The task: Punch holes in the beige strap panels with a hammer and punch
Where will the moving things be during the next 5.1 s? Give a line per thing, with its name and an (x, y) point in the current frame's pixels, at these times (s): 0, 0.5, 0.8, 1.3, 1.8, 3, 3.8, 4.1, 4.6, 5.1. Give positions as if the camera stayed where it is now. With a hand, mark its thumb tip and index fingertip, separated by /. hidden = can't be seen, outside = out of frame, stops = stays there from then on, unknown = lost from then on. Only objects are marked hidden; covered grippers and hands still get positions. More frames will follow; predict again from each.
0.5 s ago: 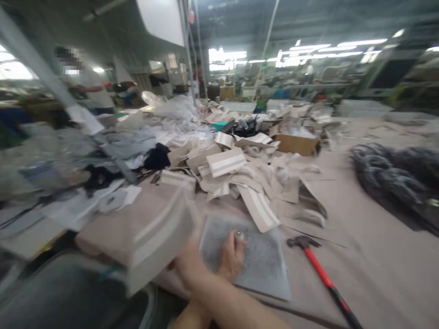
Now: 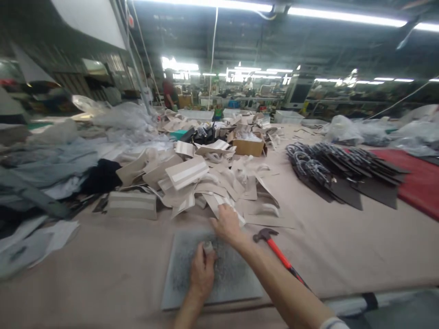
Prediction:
red-handled claw hammer: (280, 256) (280, 256) (280, 256) (280, 256) (280, 256) (284, 270) (321, 239) (276, 261) (291, 267) (291, 267)
metal hole punch: (208, 249) (206, 248) (194, 249) (227, 238) (227, 243) (231, 245) (233, 247) (234, 248) (230, 247) (224, 229)
beige strap panel: (224, 207) (229, 213) (248, 273) (239, 293) (239, 286) (241, 292) (241, 292) (241, 292) (242, 294) (243, 282)
left hand: (211, 249)/(210, 246) (211, 247)/(209, 246) (199, 245)/(198, 245) (235, 242)/(232, 237) (233, 245)/(232, 242) (236, 252)/(236, 248) (235, 255)/(238, 250) (235, 255)/(239, 250) (237, 252)/(235, 246) (233, 232)/(228, 224)
right hand: (209, 221)/(216, 212) (236, 212)/(232, 213) (248, 264)/(242, 266) (249, 292)/(255, 314) (235, 289)/(230, 273) (278, 271)/(282, 276) (295, 250)/(292, 260) (275, 268)/(279, 277) (251, 290)/(237, 282) (240, 272)/(242, 264)

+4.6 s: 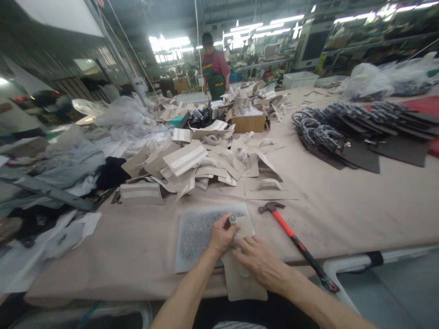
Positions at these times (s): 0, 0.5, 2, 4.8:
red-handled claw hammer: (290, 235) (290, 235) (270, 216) (286, 240)
metal hole punch: (231, 221) (221, 205) (231, 217) (204, 220)
beige strap panel: (244, 260) (246, 250) (244, 252) hidden
beige strap panel: (270, 187) (270, 187) (270, 187) (257, 213)
left hand: (238, 225)/(236, 221) (230, 207)/(225, 201) (236, 222)/(237, 218) (211, 220)/(209, 218)
right hand: (252, 255)/(238, 250) (242, 242)/(244, 235) (264, 219)/(269, 228) (247, 198)/(248, 189)

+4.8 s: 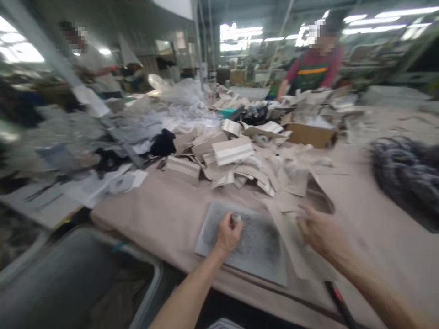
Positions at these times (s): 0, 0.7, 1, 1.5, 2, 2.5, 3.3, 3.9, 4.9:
red-handled claw hammer: (338, 300) (338, 300) (334, 276) (328, 276) (325, 274) (335, 252) (326, 264) (339, 281) (332, 278)
metal hole punch: (236, 219) (258, 223) (260, 226) (261, 227) (263, 229) (265, 233) (267, 233) (255, 204) (268, 224)
beige strap panel: (299, 239) (267, 276) (268, 276) (268, 276) (268, 276) (268, 276) (268, 276) (276, 265) (279, 276)
left hand: (244, 222)/(242, 219) (268, 230)/(265, 225) (268, 233)/(267, 229) (267, 233)/(267, 229) (266, 236)/(269, 234) (267, 238)/(270, 237) (269, 240)/(271, 239) (264, 209)/(259, 204) (275, 232)/(275, 228)
right hand: (292, 218)/(295, 209) (271, 255)/(273, 249) (324, 269)/(332, 269) (324, 278)/(323, 278) (315, 258)/(313, 268) (321, 252)/(325, 264) (318, 264)/(316, 257) (275, 256)/(275, 247) (329, 280)/(330, 284)

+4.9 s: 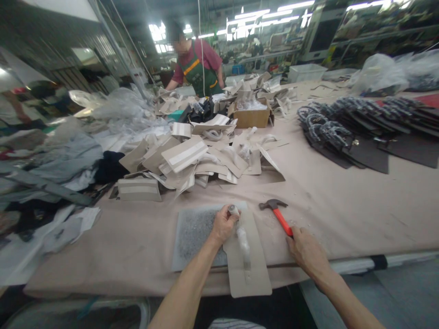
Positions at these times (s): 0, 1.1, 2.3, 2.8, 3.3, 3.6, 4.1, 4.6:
red-handled claw hammer: (289, 232) (272, 232) (287, 231) stops
metal hole punch: (232, 211) (236, 217) hidden (210, 213) (210, 212) (207, 214) (226, 204) (228, 205)
beige strap panel: (246, 251) (246, 251) (175, 228) hidden hidden hidden hidden hidden
beige strap panel: (272, 164) (272, 164) (272, 164) (272, 164) (257, 202) (246, 229) (243, 245) (244, 246)
right hand: (289, 235)/(291, 237) (275, 224)/(280, 234) (203, 217)/(197, 220) (266, 173)/(267, 173) unknown

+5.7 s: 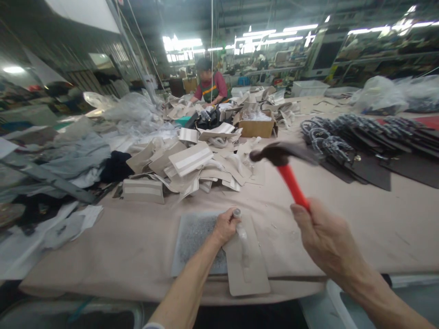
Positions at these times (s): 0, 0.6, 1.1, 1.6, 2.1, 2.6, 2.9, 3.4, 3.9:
red-handled claw hammer: (302, 203) (284, 236) (290, 238) (290, 238) (290, 238) (289, 237) (285, 243) (282, 220) (303, 214)
metal hole punch: (237, 215) (237, 216) (229, 210) (226, 212) (229, 219) (232, 220) (233, 219) (235, 221) (238, 223)
beige strap panel: (245, 257) (245, 257) (244, 256) (245, 268) (242, 263) stops
left hand: (238, 220)/(242, 217) (239, 222)/(242, 217) (237, 213)/(234, 213) (234, 215)/(232, 211) (236, 221)/(235, 219) (238, 224)/(238, 221) (239, 224)/(239, 220) (238, 226)/(240, 223) (239, 228)/(242, 225)
right hand: (289, 209)/(295, 220) (284, 238)/(287, 244) (244, 250)/(235, 242) (243, 246)/(244, 240) (236, 244)/(239, 240) (290, 245)/(295, 243) (285, 249)/(285, 249) (276, 221)/(281, 234) (291, 219)/(298, 231)

